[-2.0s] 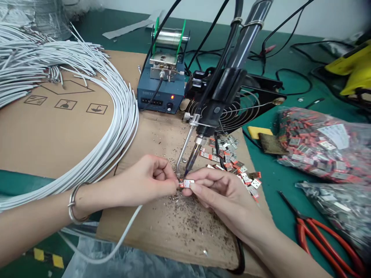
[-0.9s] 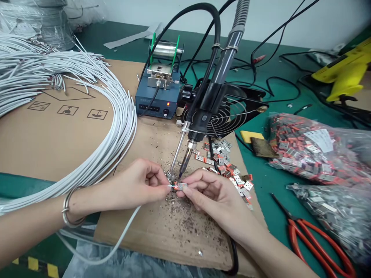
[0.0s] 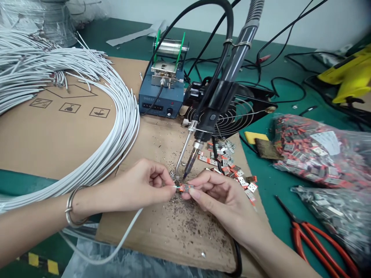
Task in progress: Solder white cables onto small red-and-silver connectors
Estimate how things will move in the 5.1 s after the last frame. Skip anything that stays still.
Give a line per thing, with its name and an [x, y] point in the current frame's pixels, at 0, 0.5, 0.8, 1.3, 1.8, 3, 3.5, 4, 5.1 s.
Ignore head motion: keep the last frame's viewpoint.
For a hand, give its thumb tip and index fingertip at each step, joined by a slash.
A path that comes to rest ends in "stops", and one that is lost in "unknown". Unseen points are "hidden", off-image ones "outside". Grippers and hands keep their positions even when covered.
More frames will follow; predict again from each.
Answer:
white cable: [130, 227] [130, 227] [130, 227] [130, 228] [129, 229] outside hidden hidden hidden
white cable: hidden hidden hidden hidden hidden hidden [59, 194] hidden outside
left hand: [178, 190]/[172, 193] [174, 191]/[171, 195] [174, 191]/[170, 195] [176, 191]/[172, 195] [172, 192]/[169, 197] outside [69, 195]/[74, 190] unknown
right hand: [187, 190]/[188, 188] [185, 191]/[186, 188] [185, 191]/[187, 188] [187, 190]/[186, 187] [184, 191]/[186, 187] outside unknown

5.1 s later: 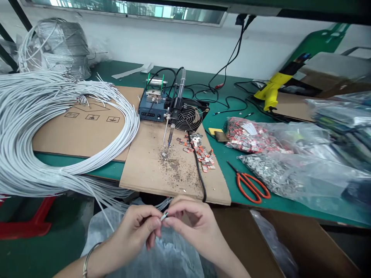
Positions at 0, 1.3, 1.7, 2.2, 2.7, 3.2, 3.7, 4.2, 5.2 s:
white cable: [162, 219] [160, 224] [161, 221] [162, 213] [163, 216] [160, 215] [161, 218] [159, 216] [136, 183]
left hand: [164, 216]/[160, 236] [160, 219]/[157, 239] [164, 214]/[160, 234] [162, 214]/[162, 225] [163, 218]/[164, 228] [161, 214]/[163, 225] [164, 216]/[161, 230] [159, 216]/[162, 225] [147, 168]/[143, 169]
right hand: [166, 217]/[165, 217] [164, 220]/[161, 226] [163, 220]/[168, 227] [167, 215]/[166, 208] [167, 213]/[173, 223] [188, 193]/[192, 203] [163, 213]/[168, 224] [172, 211]/[173, 210] [208, 166]/[209, 169]

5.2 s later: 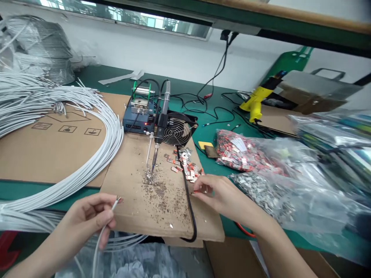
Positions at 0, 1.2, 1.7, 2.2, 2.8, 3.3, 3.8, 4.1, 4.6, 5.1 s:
white cable: [103, 230] [123, 197] [124, 198] [125, 197] [124, 197] [124, 199] [120, 201] [120, 202] [122, 204] [119, 202]
small red-and-silver connector: [195, 192] [155, 172] stops
left hand: [119, 208]/[118, 203] [150, 175]/[150, 178] [151, 174]/[151, 178] [152, 175]/[152, 178] [152, 175]/[151, 177] [150, 176]/[150, 178] [150, 177]/[148, 181] [148, 176]/[148, 179] [147, 177]/[148, 180] [151, 176]/[147, 177]
right hand: [196, 192]/[197, 196] [154, 172]/[155, 173] [154, 173]/[156, 174] [154, 172]/[156, 174] [155, 173]/[155, 174] stops

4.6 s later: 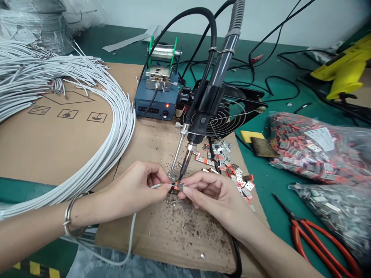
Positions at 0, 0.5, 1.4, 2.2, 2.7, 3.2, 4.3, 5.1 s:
left hand: [168, 187]/[169, 191] [174, 187]/[168, 189] [174, 188]/[168, 188] [175, 189]/[168, 187] [173, 189]/[167, 188] stops

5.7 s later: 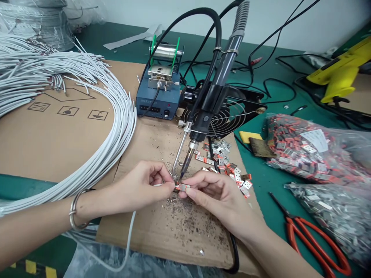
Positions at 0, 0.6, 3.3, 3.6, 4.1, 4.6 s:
white cable: [131, 228] [140, 231] hidden hidden hidden hidden
small red-and-silver connector: [183, 188] [185, 196] hidden hidden hidden hidden
left hand: [175, 189]/[171, 188] [178, 201]/[172, 201] unknown
right hand: [183, 191]/[182, 187] [184, 199]/[184, 196] unknown

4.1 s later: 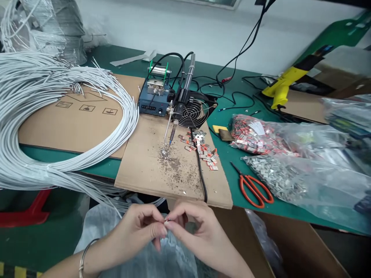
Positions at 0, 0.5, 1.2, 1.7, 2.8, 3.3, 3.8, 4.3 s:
white cable: [164, 223] [152, 217] [166, 228] [160, 220] [158, 222] [159, 225] [157, 219] [160, 218]
left hand: [171, 229]/[162, 235] [163, 224]/[159, 231] [169, 235]/[165, 244] [159, 222]/[161, 230] [165, 226]/[155, 232] [161, 229]/[153, 240] [161, 219]/[156, 233] [165, 221]/[158, 232]
right hand: [166, 220]/[167, 227] [189, 197]/[192, 207] [180, 205]/[184, 218] [162, 217]/[165, 225] [161, 217]/[165, 228] [163, 218]/[173, 229] [159, 214]/[162, 222] [164, 214]/[167, 227]

